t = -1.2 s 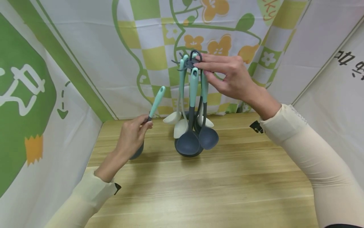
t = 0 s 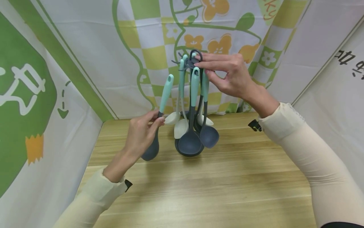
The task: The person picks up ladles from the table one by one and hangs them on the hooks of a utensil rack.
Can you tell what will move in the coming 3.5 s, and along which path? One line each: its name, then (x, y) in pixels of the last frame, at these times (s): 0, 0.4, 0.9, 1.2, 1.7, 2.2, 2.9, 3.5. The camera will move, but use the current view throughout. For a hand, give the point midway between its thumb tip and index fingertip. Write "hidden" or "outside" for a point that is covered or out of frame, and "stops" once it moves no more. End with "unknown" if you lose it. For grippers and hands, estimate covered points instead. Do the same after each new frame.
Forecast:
dark gray ladle with mint handle: (160, 114) (166, 111) (168, 110) (170, 110) (173, 109) (177, 106) stops
left hand: (160, 117) (166, 115) (168, 113) (170, 114) (172, 112) (176, 108) stops

